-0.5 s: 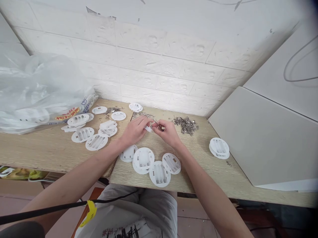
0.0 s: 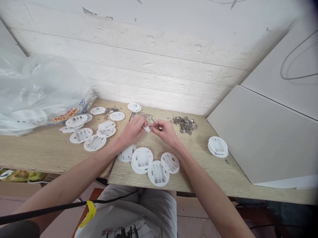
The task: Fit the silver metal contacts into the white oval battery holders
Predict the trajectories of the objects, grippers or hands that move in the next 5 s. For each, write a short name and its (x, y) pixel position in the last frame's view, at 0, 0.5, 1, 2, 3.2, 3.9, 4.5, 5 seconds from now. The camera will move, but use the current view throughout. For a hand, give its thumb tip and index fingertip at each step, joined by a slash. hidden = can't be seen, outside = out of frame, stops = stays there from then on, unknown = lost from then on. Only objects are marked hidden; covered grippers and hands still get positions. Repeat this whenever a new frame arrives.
white oval battery holder: (147, 128) (147, 128) (146, 128) (145, 128) (150, 132) (150, 132) (149, 135) (148, 134)
left hand: (142, 126)/(144, 128) (142, 125)/(143, 130) (141, 124)/(148, 126) (140, 126)/(148, 127) (152, 126)/(153, 126) (153, 126)/(153, 127) (153, 128)/(152, 129) (151, 130)/(152, 129)

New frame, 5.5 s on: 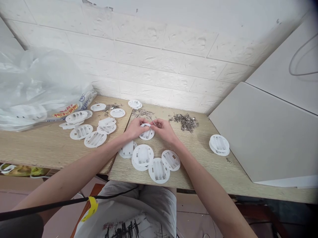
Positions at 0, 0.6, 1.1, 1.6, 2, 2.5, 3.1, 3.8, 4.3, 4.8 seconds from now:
white oval battery holder: (147, 132) (150, 120) (149, 121) (149, 123) (149, 120) (151, 126) (148, 129) (149, 128) (154, 133) (154, 133)
left hand: (150, 128)/(150, 126) (148, 113)/(152, 118) (149, 114)/(150, 118) (149, 114)/(151, 119) (149, 113)/(150, 117) (153, 125)/(153, 119) (152, 125)/(150, 123) (153, 124)/(154, 123) (155, 129)/(155, 129) (154, 131)/(154, 132)
right hand: (150, 126)/(150, 125) (157, 119)/(154, 120) (157, 124)/(154, 127) (156, 124)/(155, 128) (157, 122)/(155, 124) (155, 123)/(155, 122) (151, 124)/(151, 124) (155, 124)/(153, 123) (157, 129)/(159, 130) (157, 131)/(160, 131)

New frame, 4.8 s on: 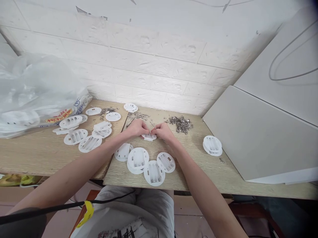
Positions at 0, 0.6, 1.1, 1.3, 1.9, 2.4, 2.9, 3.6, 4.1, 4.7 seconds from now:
white oval battery holder: (149, 136) (149, 137) (148, 136) (150, 135) (147, 122) (148, 121) (148, 135) (148, 138) (155, 131) (213, 137)
thin metal hand tool: (153, 126) (152, 126) (153, 126) (156, 128) (156, 128) (157, 130) (154, 123) (150, 127) (164, 123) (224, 133)
left hand: (149, 133)/(149, 135) (148, 133)/(148, 134) (149, 132)/(149, 134) (151, 129)/(151, 129) (149, 123)/(148, 121) (147, 122)/(148, 120) (149, 130)/(148, 130) (148, 133)/(148, 133) (150, 127)/(148, 123) (139, 176)/(150, 153)
right hand: (152, 134)/(155, 134) (153, 133)/(155, 135) (152, 133)/(153, 134) (153, 130)/(153, 130) (153, 124)/(152, 125) (154, 124)/(152, 125) (152, 130)/(152, 129) (152, 133)/(152, 134) (160, 127)/(159, 126) (217, 133)/(219, 135)

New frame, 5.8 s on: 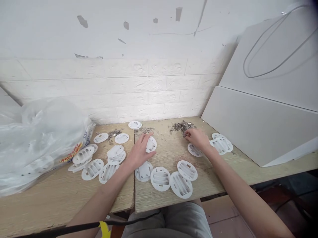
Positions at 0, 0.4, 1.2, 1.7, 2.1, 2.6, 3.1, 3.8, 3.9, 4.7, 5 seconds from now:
thin metal hand tool: hidden hidden hidden (165, 121) (163, 127) (163, 130) (163, 130) (163, 135) (164, 135) (159, 140) (158, 143)
small silver metal contact: hidden hidden (182, 132) (159, 131) (159, 135) (159, 136) (159, 136) (157, 136) (157, 136) hidden hidden
right hand: (188, 136)/(186, 135) (187, 135)/(185, 135) (183, 132)/(183, 134) (162, 127)/(162, 129) (160, 135)/(157, 132) (160, 136)/(157, 135) (160, 136)/(158, 135) (158, 136)/(156, 136) (158, 135)/(156, 136) (153, 141)/(151, 143) (153, 144)/(150, 147)

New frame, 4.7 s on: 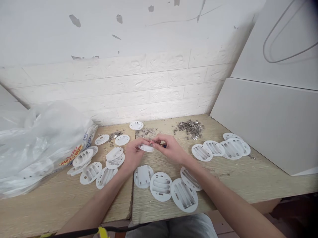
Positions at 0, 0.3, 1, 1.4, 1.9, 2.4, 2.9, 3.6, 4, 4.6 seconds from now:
white oval battery holder: (147, 147) (146, 149) (151, 148) (151, 148) (154, 149) (154, 150) (154, 152) (152, 146) (152, 142) (151, 141)
thin metal hand tool: (159, 143) (158, 146) (162, 138) (160, 139) (160, 140) (160, 139) (157, 140) (159, 138) (158, 134) (157, 139)
left hand: (150, 146)/(152, 146) (150, 147)/(152, 148) (154, 144)/(152, 136) (155, 146)/(156, 140) (155, 143)/(157, 142) (154, 143)/(158, 143) (154, 143)/(158, 145) (153, 142)/(155, 141) (149, 138)/(155, 138) (147, 136)/(152, 138)
right hand: (152, 144)/(150, 146) (152, 147)/(149, 150) (156, 138)/(155, 139) (156, 139)/(153, 141) (155, 140)/(152, 142) (156, 140)/(154, 143) (155, 143)/(154, 144) (155, 141)/(155, 141) (158, 134)/(157, 139) (159, 139)/(157, 143)

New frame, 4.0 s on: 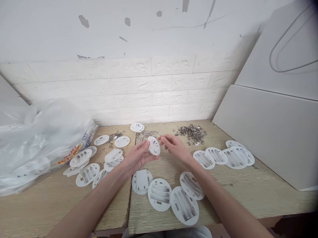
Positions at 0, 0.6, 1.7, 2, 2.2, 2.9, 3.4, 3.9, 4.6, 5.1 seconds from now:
thin metal hand tool: (160, 138) (158, 143) (157, 145) (157, 146) (157, 147) (159, 145) (159, 145) (159, 145) (157, 147) (161, 145)
right hand: (160, 138)/(158, 143) (160, 143)/(158, 147) (160, 147)/(160, 152) (161, 146)/(160, 151) (159, 148)/(160, 155) (163, 146)/(157, 148) (162, 146)/(158, 147) (161, 145)/(158, 147) (161, 147)/(160, 151) (163, 145)/(161, 147)

